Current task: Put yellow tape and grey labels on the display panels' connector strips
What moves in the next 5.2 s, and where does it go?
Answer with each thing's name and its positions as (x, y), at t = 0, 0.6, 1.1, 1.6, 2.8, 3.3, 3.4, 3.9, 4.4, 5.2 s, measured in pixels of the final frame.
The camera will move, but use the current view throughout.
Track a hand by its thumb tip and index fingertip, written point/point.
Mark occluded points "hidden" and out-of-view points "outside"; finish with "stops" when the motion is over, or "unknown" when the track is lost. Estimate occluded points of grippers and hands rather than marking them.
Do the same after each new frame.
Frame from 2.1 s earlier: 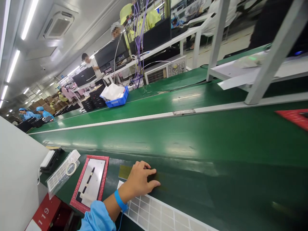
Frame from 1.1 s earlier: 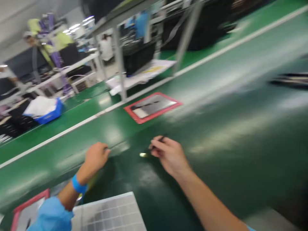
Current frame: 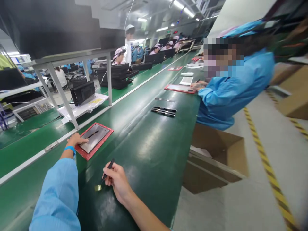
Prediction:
black tweezers: (107, 172) (115, 159) (127, 159) (125, 173) (124, 220) (124, 221) (123, 221) (123, 222) (124, 220) (127, 215)
display panel on pink bubble wrap: (93, 139) (85, 143) (97, 226) (105, 228) outside stops
small piece of yellow tape: (98, 188) (114, 171) (123, 161) hidden outside outside outside outside outside outside
left hand: (85, 137)/(81, 136) (79, 131)/(80, 133) (85, 219)/(90, 221) outside outside outside outside outside outside outside
right hand: (102, 168)/(106, 170) (117, 151)/(114, 153) (128, 151)/(126, 157) (118, 168)/(124, 173) (114, 224)/(126, 215) (113, 225)/(127, 220) (112, 226)/(126, 220) (111, 229)/(127, 222) (113, 227)/(128, 223) (115, 212)/(129, 217)

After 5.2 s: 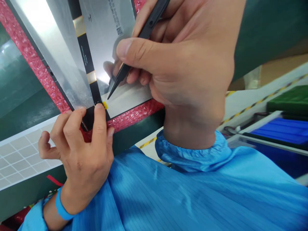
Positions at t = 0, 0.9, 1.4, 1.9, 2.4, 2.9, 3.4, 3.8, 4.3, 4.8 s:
black tweezers: (137, 44) (123, 59) (126, 42) outside (7, 131) outside outside outside outside (1, 140)
small piece of yellow tape: (104, 105) (97, 115) stops
small grey label: hidden hidden (36, 151) (36, 151) (36, 151) (36, 151) (38, 152) (41, 151) stops
left hand: (106, 130)/(104, 107) (116, 136)/(106, 111) (55, 162)/(35, 144) (51, 159)/(31, 145) (60, 156)/(40, 141) (61, 156)/(40, 141) (61, 157)/(40, 141) (59, 151)/(49, 136) (59, 150)/(51, 135) (61, 149)/(50, 136)
right hand: (100, 33)/(138, 51) (100, 48)/(132, 55) (112, 24)/(136, 25) outside/(10, 117) outside/(24, 116) outside/(18, 122) outside/(17, 123) outside/(17, 125) outside/(16, 125) outside/(18, 126)

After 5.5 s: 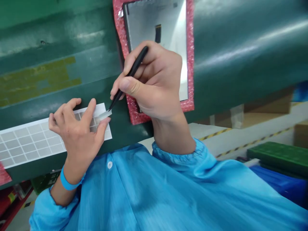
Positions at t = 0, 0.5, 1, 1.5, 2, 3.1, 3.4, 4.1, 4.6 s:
black tweezers: (128, 78) (201, 47) (189, 51) (187, 52) (200, 45) (192, 52) (195, 50) (185, 53) (184, 53)
small grey label: (104, 116) (164, 88) (159, 93) (158, 94) (172, 83) (161, 90) (163, 93) (157, 94) (157, 95)
left hand: (104, 118)/(95, 104) (136, 115)/(142, 103) (140, 115)/(145, 99) (141, 115)/(147, 100) (140, 115)/(153, 100) (137, 117)/(144, 101) (135, 115)/(145, 102) (137, 117)/(149, 106) (141, 118)/(150, 104)
right hand: (116, 81)/(127, 75) (195, 37)/(194, 46) (169, 52)/(189, 52) (165, 54)/(184, 57) (195, 34)/(204, 44) (176, 46)/(184, 50) (176, 48)/(190, 50) (164, 56)/(180, 57) (163, 58)/(184, 58)

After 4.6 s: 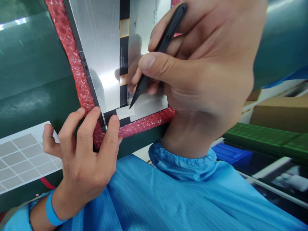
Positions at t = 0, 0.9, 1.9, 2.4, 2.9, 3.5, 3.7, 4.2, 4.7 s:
black tweezers: (158, 55) (159, 55) (161, 50) (167, 45) (185, 37) (181, 37) (173, 42) (155, 43) (149, 51)
display panel on pink bubble wrap: (124, 41) (124, 41) (124, 41) (124, 41) (124, 41) (124, 41) (124, 41) (124, 41) (119, 56)
left hand: (110, 138)/(118, 123) (120, 141)/(120, 120) (120, 139)/(120, 117) (122, 138)/(120, 113) (122, 136)/(123, 111) (117, 136)/(119, 111) (125, 134)/(124, 108) (111, 137)/(110, 119) (108, 106)/(90, 69)
right hand: (126, 62)/(157, 63) (128, 58)/(159, 63) (124, 60)/(156, 58) (130, 55)/(162, 54) (140, 48)/(181, 49) (153, 30)/(190, 32) (150, 31)/(184, 27) (143, 30)/(163, 27) (147, 20)/(161, 23)

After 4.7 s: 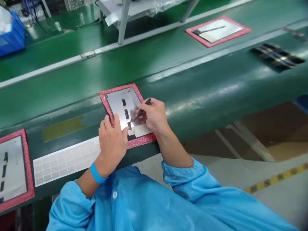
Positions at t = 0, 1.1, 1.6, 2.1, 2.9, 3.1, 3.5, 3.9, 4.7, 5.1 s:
black tweezers: (141, 112) hidden (130, 114) (118, 115) (91, 106) (91, 105) (90, 106) (89, 105) (129, 93) (151, 81)
display panel on pink bubble wrap: (128, 114) outside outside (1, 179) (16, 159) (16, 159) (16, 159) (16, 159) (16, 159) hidden
small piece of yellow tape: hidden (93, 120) (93, 120) (93, 120) (93, 120) (93, 120) (94, 120) (93, 118) (122, 107) (134, 100)
left hand: (127, 129)/(120, 117) outside outside (1, 176)/outside (85, 127)/(84, 121) (85, 127)/(84, 120) (86, 128)/(84, 120) (86, 128)/(84, 120) (74, 124)/(76, 121) (108, 75)/(109, 81)

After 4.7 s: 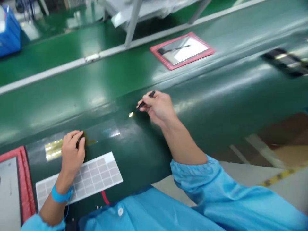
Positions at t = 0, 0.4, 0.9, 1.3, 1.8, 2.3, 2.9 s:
black tweezers: (145, 101) (170, 89) (177, 82) (171, 82) (161, 84) (180, 80) (167, 88)
display panel on pink bubble wrap: (182, 51) (182, 51) (172, 41) (161, 46) (162, 37) (151, 63) (143, 128)
small piece of yellow tape: (131, 114) (144, 106) (141, 105) (134, 106) (135, 98) hidden hidden
left hand: (83, 138)/(85, 133) (125, 84)/(124, 89) (151, 47)/(145, 42) (144, 46)/(138, 43) (157, 24)/(150, 31) (129, 64)/(123, 69) (134, 138)/(126, 140)
right hand: (140, 94)/(147, 97) (165, 81)/(170, 86) (189, 66)/(175, 81) (183, 65)/(168, 81) (165, 72)/(160, 77) (189, 70)/(180, 72) (176, 78)/(168, 80)

